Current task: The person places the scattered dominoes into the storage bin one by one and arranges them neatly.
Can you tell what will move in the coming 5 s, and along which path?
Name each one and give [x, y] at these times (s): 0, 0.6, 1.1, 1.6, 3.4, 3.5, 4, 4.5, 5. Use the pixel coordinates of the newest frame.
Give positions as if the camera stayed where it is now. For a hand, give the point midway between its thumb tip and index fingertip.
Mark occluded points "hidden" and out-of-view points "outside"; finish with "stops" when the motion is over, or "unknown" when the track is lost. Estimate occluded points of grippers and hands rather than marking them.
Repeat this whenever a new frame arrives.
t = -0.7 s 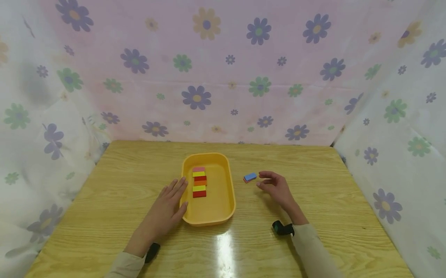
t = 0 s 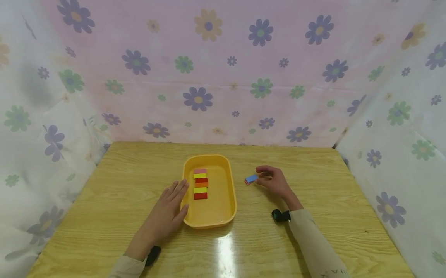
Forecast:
blue domino: [252, 178] [251, 179] [252, 178] [252, 177] [257, 183] [257, 183] [252, 187] [240, 189] [220, 192]
right hand: [252, 175] [248, 178] [248, 179] [247, 178] [254, 183] [254, 183] [251, 183] [238, 186] [219, 188]

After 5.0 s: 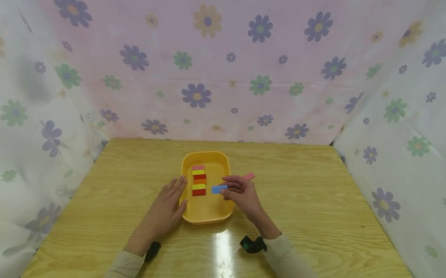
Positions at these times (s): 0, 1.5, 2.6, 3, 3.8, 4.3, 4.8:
blue domino: [220, 189] [200, 202] [198, 198] stops
right hand: [218, 185] [200, 193] [201, 189] [203, 186] [222, 166] [243, 167] [246, 171]

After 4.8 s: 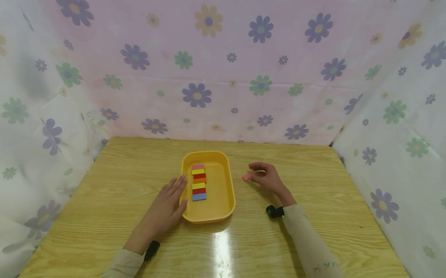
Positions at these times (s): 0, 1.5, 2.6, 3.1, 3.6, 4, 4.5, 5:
pink domino: [248, 177] [249, 177] [251, 174] [252, 175] [248, 178] [247, 179] [242, 183] [224, 189]
right hand: [245, 171] [245, 178] [246, 176] [246, 175] [244, 177] [243, 175] [239, 177] [222, 184]

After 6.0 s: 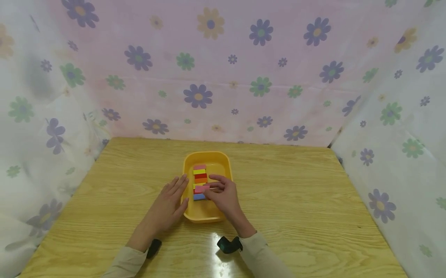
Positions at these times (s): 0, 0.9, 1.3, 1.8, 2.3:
pink domino: [202, 188] [199, 205] [198, 204] [198, 202] hidden
right hand: [201, 184] [200, 195] stops

